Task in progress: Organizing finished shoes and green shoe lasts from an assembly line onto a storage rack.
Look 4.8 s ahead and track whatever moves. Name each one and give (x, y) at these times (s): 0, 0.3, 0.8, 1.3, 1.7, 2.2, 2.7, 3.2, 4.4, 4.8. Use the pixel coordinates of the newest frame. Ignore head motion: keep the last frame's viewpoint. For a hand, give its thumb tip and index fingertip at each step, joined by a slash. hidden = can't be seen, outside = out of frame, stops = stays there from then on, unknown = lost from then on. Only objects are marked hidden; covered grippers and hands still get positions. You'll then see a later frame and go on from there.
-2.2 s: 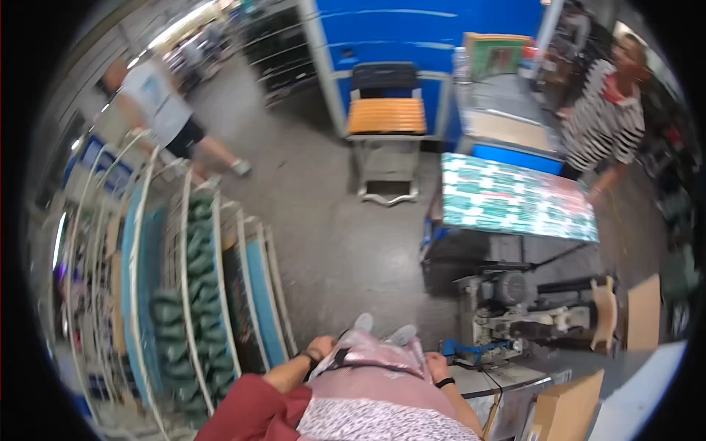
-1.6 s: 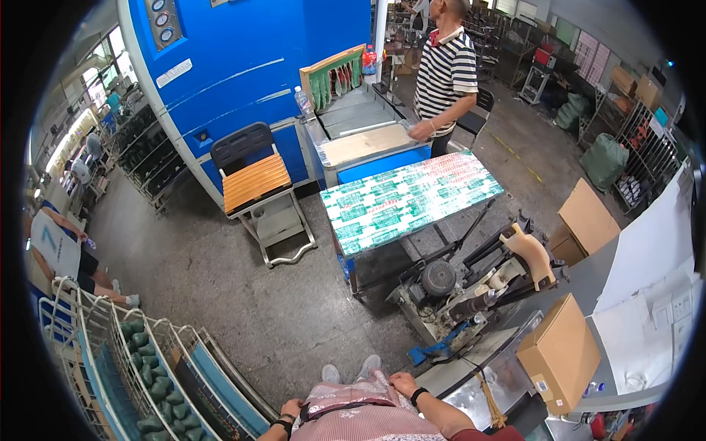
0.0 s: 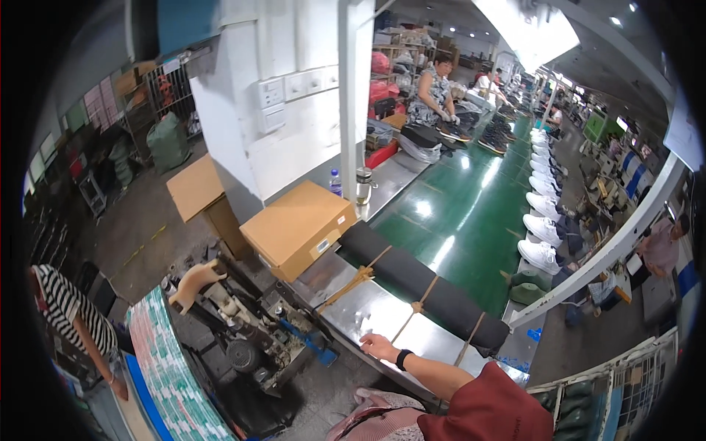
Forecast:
left hand: outside (309, 434)/(308, 435) (327, 432)/(321, 431) (343, 435)/(338, 437) (352, 426)/(350, 427) (354, 435)/(353, 435) (350, 432)/(349, 432) (350, 433)/(350, 434) (353, 434)/(348, 434) (216, 353)/(192, 328)
right hand: (363, 349)/(361, 343) (390, 344)/(389, 341) (386, 349)/(387, 346) (388, 349)/(387, 348) (388, 345)/(389, 340) (371, 350)/(365, 348) (369, 349)/(363, 345) (369, 347)/(365, 345) (371, 350)/(367, 348) (370, 357)/(367, 354)

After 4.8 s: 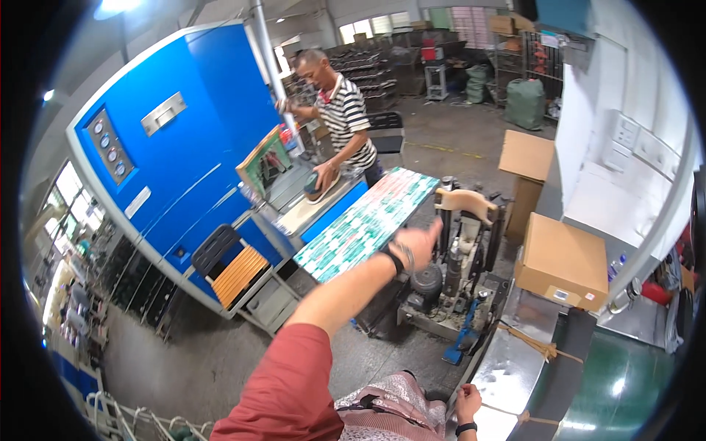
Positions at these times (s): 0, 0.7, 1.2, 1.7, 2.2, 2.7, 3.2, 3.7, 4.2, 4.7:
left hand: (419, 248)/(429, 219) (377, 200)/(375, 176) (379, 323)/(384, 315) (360, 370)/(363, 362) (364, 375)/(369, 368) (368, 379)/(373, 374) (391, 382)/(394, 378) (366, 396)/(365, 396) (353, 398)/(353, 400) (332, 394)/(331, 395)
right hand: (460, 390)/(462, 387) (459, 413)/(460, 410) (458, 401)/(455, 399) (459, 402)/(455, 403) (460, 402)/(456, 403) (458, 403)/(455, 403) (459, 403)/(456, 402) (471, 412)/(470, 412) (469, 424)/(475, 415) (451, 391)/(456, 380)

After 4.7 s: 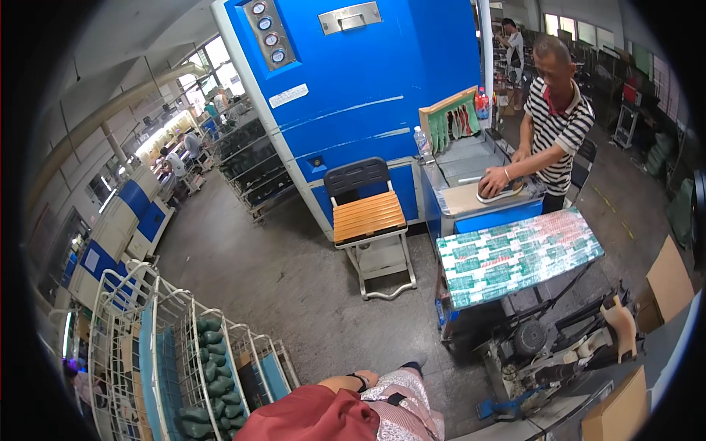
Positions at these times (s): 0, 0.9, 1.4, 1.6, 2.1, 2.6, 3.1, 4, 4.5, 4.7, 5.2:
navy and tan sneaker: (501, 190) (501, 190) (501, 190) (501, 190) (501, 190) (501, 190) (500, 267) (559, 407) (583, 379) (574, 383) (573, 384)
left hand: (375, 384)/(373, 382) (386, 354)/(385, 355) (391, 357)/(391, 358) (392, 356)/(392, 357) (393, 359)/(393, 360) (419, 313)/(424, 310) (491, 265)/(504, 256) (530, 402)/(566, 399) (545, 397)/(583, 362) (536, 398)/(573, 370) (552, 372)/(555, 388)
right hand: outside (476, 393)/(482, 389) (479, 383)/(482, 381) (478, 380)/(481, 378) (474, 378)/(474, 377) outside outside (555, 421)/(579, 418) (583, 389)/(619, 369) (574, 394)/(613, 371) (562, 379)/(605, 375)

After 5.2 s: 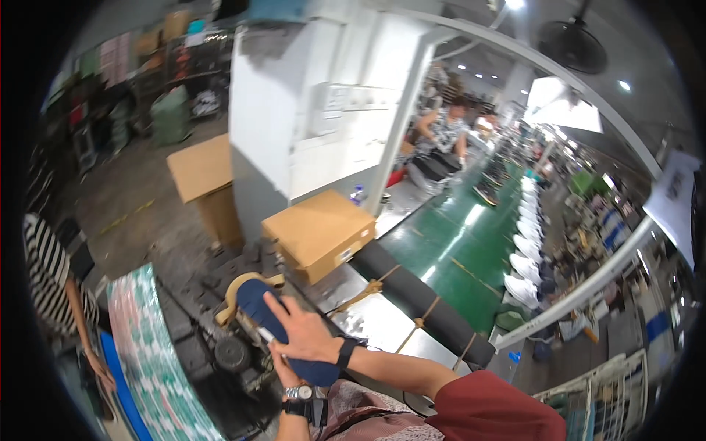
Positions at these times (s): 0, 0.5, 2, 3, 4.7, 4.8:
navy and tan sneaker: (281, 329) (302, 352) (396, 337) stops
navy and tan sneaker: (95, 384) (95, 384) (95, 384) (95, 384) (265, 405) (326, 391)
left hand: (269, 346)/(284, 333) (281, 368)/(295, 358) (321, 331)/(315, 311) (302, 432)/(288, 436) (257, 427)/(240, 404) (311, 408)/(310, 379)
right hand: (277, 344)/(273, 293) (303, 365)/(314, 318) (443, 367)/(453, 355) (415, 332)/(414, 323) (340, 388)/(332, 391) (334, 374)/(316, 384)

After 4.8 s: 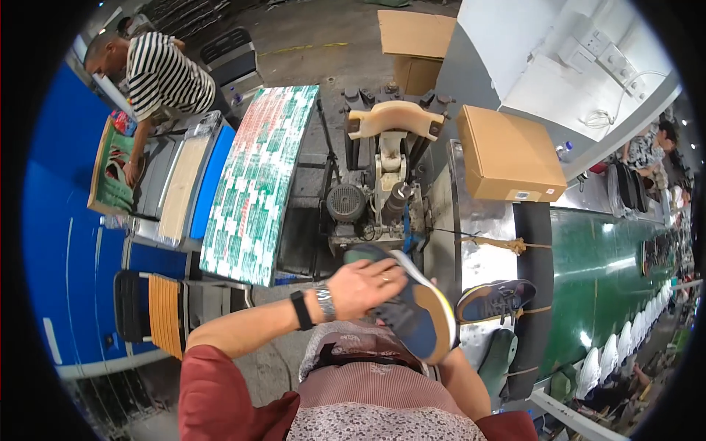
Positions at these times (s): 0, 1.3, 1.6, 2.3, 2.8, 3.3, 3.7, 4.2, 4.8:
navy and tan sneaker: (406, 305) (405, 227) (412, 228) (400, 279) (308, 303) (520, 312) (505, 314) (556, 265) (566, 273)
green shoe last: (498, 362) (498, 362) (498, 362) (498, 362) (498, 362) (498, 362) (498, 362) (498, 362) (476, 369)
green shoe last: hidden hidden hidden (418, 203) (401, 216) (537, 335) (506, 352) (502, 348) (492, 348)
left hand: (375, 304)/(400, 279) (416, 253)/(418, 246) (411, 206)/(442, 209) (395, 261)/(424, 267) (284, 278)/(313, 279) (499, 303)/(499, 273) (491, 310)/(494, 287) (568, 252)/(558, 244) (553, 288)/(558, 280)
right hand: (424, 292)/(399, 286) (420, 216)/(438, 161) (420, 222)/(440, 166) (474, 247)/(473, 232) (407, 229)/(421, 194) (521, 352)/(547, 351) (499, 356)/(515, 356) (497, 333)/(506, 326) (474, 341)/(454, 370)

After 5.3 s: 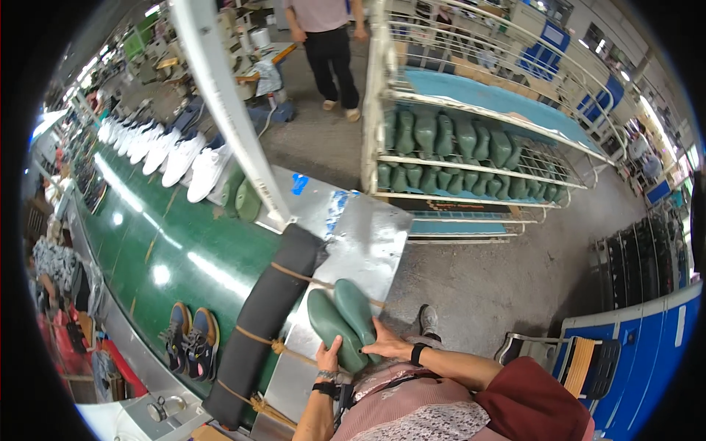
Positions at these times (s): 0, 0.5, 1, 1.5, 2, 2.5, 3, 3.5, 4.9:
green shoe last: (357, 314) (496, 274) (531, 170) (511, 169) hidden hidden hidden hidden hidden
green shoe last: (334, 329) (479, 246) (520, 160) (499, 161) hidden hidden hidden hidden hidden
left hand: (339, 338)/(335, 335) (483, 273)/(459, 243) (526, 185)/(528, 157) (515, 176)/(520, 151) (475, 337)/(463, 341) outside outside outside outside
right hand: (363, 349)/(375, 318) (494, 277)/(483, 258) (538, 164)/(536, 165) (522, 153)/(516, 153) (492, 193)/(485, 172) (439, 388)/(415, 393) (416, 405)/(407, 398) outside outside

